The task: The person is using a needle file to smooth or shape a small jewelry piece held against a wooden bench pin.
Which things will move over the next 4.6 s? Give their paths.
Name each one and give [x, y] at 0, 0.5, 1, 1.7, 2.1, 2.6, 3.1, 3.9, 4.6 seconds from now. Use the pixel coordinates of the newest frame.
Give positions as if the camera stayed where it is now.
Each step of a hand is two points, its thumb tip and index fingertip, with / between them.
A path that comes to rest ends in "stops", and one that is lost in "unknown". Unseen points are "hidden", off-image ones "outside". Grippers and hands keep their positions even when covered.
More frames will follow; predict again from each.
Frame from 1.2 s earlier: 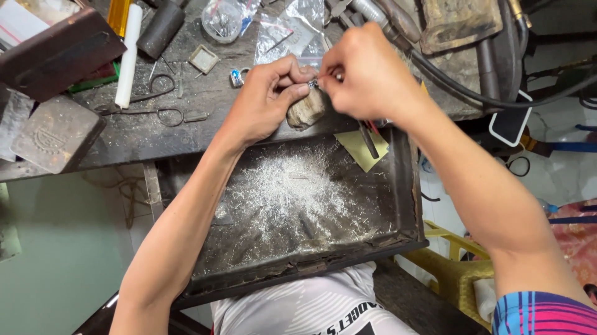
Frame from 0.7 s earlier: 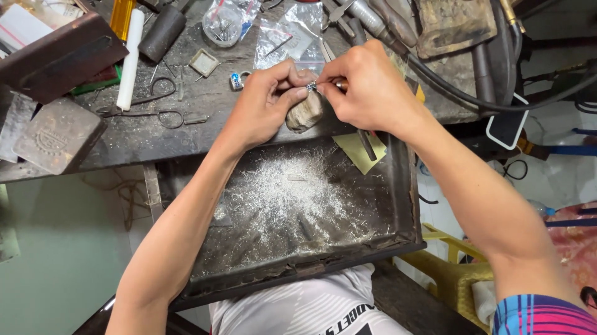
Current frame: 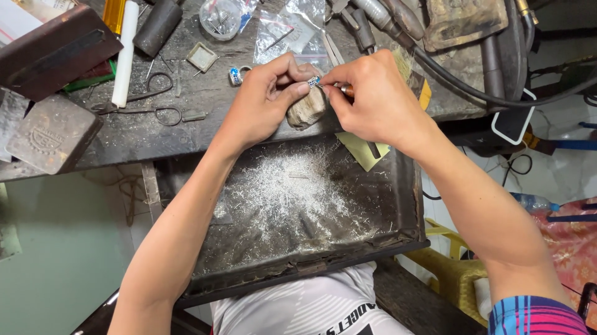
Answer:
right hand: [328, 88]/[323, 90] [329, 88]/[321, 86] [328, 86]/[326, 95] [334, 85]/[347, 101] [336, 80]/[346, 100] [329, 84]/[323, 90] [329, 83]/[324, 90] [330, 85]/[322, 90] [333, 85]/[326, 93]

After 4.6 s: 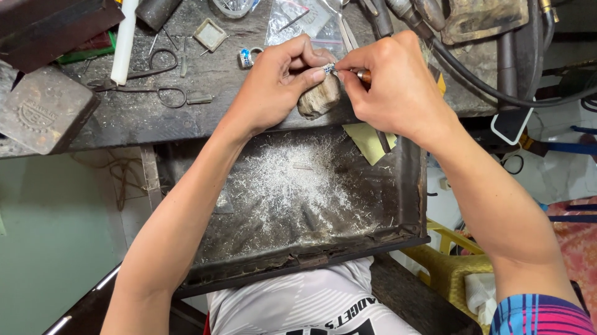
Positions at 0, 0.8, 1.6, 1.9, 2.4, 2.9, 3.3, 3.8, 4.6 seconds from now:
small needle file with brown handle: [360, 73] [361, 74] [358, 73] [357, 72] [356, 70] [360, 70] [357, 65] [358, 70] [367, 35]
left hand: [322, 74]/[310, 73] [323, 75]/[311, 74] [323, 75]/[309, 75] [323, 74]/[308, 74] [323, 75]/[308, 75] [323, 75]/[309, 73] [323, 75]/[309, 75] [321, 75]/[311, 74] [320, 68]/[314, 54]
right hand: [350, 73]/[342, 81] [347, 72]/[338, 76] [347, 70]/[339, 77] [347, 69]/[367, 85] [347, 67]/[351, 82] [346, 67]/[342, 80] [342, 65]/[343, 75] [343, 67]/[334, 65] [360, 40]/[350, 2]

